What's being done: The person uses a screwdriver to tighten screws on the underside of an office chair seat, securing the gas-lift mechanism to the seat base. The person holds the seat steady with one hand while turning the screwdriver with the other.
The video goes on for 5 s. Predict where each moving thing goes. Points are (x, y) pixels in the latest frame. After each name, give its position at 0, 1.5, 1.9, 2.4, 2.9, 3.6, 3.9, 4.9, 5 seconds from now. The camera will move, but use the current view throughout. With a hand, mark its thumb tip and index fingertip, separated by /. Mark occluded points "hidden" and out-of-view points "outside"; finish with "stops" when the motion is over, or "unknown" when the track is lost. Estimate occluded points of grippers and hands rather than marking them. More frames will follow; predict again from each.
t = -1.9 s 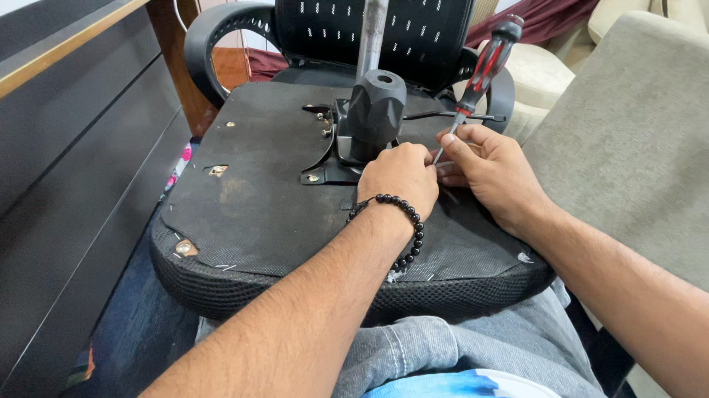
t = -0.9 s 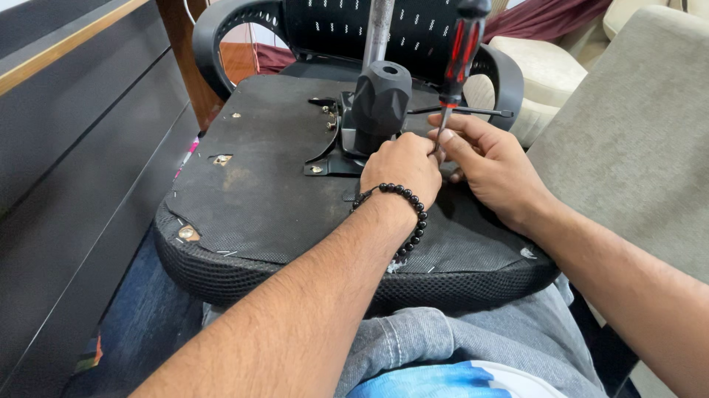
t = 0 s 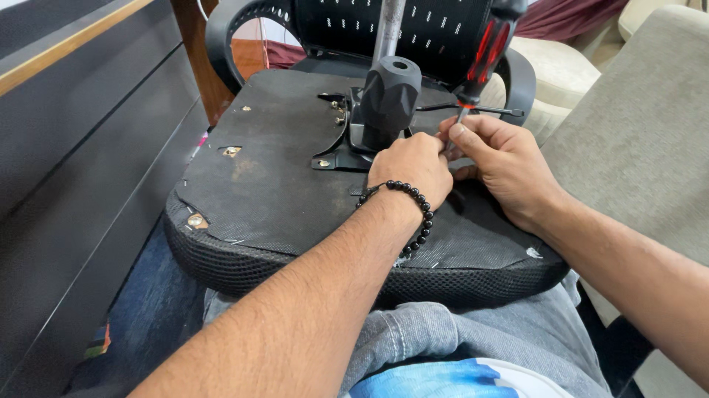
red and black screwdriver: (482, 69) (506, 82) (496, 76) (504, 78) (499, 78) (491, 73) (484, 72) stops
left hand: (445, 156)/(443, 155) (450, 151)/(443, 161) (448, 153)/(443, 160) (455, 153)/(446, 161) (459, 153)/(444, 164) (447, 160)/(443, 157) stops
right hand: (458, 128)/(442, 131) (461, 125)/(464, 134) (462, 128)/(448, 135) (464, 126)/(469, 131) (462, 127)/(459, 139) (466, 124)/(457, 136) (465, 124)/(447, 135) (460, 132)/(459, 126) (460, 134)/(460, 132)

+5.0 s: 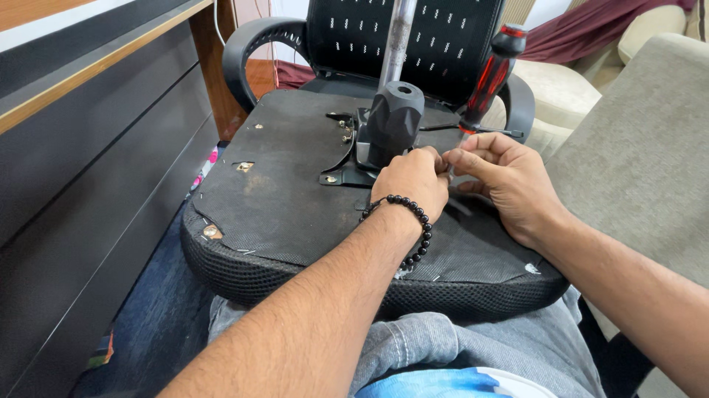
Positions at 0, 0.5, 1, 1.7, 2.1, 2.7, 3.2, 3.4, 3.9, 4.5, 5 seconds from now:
red and black screwdriver: (484, 95) (486, 95) (487, 92) (483, 92) (483, 93) (481, 90) (483, 90) (482, 91) (492, 89) (489, 93) (470, 90)
right hand: (462, 151)/(462, 149) (459, 151)/(453, 152) (461, 147)/(448, 145) (458, 145)/(453, 147) (460, 146)/(445, 148) (462, 142)/(444, 146) (460, 146)/(443, 146) (459, 144)/(456, 141) (461, 142)/(447, 143) stops

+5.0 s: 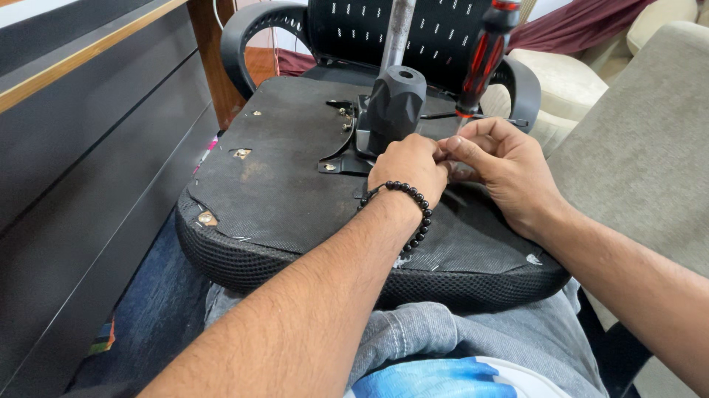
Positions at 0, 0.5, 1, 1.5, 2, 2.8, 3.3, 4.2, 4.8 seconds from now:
red and black screwdriver: (477, 77) (496, 81) (497, 83) (501, 85) (500, 83) (499, 93) (498, 88) (509, 93) (492, 88)
right hand: (459, 139)/(455, 137) (458, 139)/(448, 139) (461, 137)/(455, 142) (463, 144)/(454, 151) (464, 142)/(451, 143) (464, 144)/(450, 140) (468, 139)/(453, 135) (466, 136)/(463, 148) (462, 139)/(453, 146)

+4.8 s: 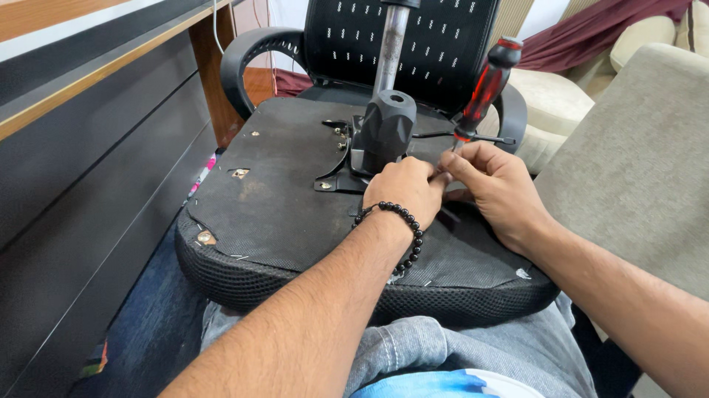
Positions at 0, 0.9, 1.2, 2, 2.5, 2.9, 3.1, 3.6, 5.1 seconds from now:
right hand: (450, 155)/(442, 162) (454, 156)/(441, 159) (451, 159)/(440, 156) (452, 156)/(448, 158) (456, 154)/(456, 165) (455, 152)/(439, 158) (456, 150)/(440, 153) (450, 155)/(455, 156) (452, 154)/(449, 160)

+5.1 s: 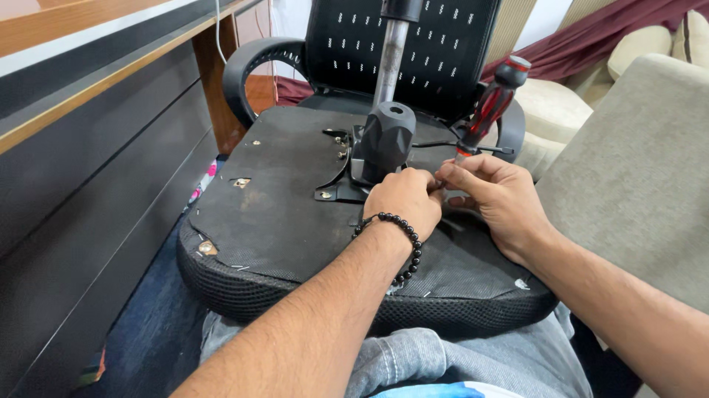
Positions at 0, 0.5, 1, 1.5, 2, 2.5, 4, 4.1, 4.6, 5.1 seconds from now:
red and black screwdriver: (481, 122) (478, 116) (473, 115) (482, 117) (478, 116) (478, 115) (489, 122) (496, 125) (496, 123) (485, 119)
right hand: (452, 166)/(449, 172) (456, 164)/(447, 159) (452, 169)/(436, 166) (456, 171)/(450, 172) (457, 166)/(453, 168) (455, 162)/(448, 162) (453, 166)/(460, 171) (452, 165)/(462, 170) (458, 163)/(441, 162) (454, 165)/(451, 172)

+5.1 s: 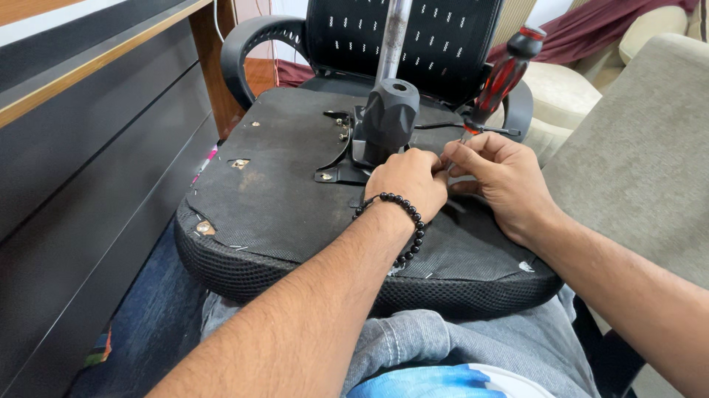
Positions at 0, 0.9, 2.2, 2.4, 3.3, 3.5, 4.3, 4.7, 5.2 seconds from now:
red and black screwdriver: (491, 97) (474, 90) (482, 94) (480, 94) (492, 98) (486, 97) (491, 96) (477, 94) (483, 93)
right hand: (458, 145)/(455, 153) (453, 145)/(451, 149) (458, 147)/(444, 147) (455, 147)/(449, 151) (454, 147)/(457, 157) (454, 148)/(453, 157) (456, 145)/(454, 152) (455, 146)/(437, 147) (456, 145)/(456, 150)

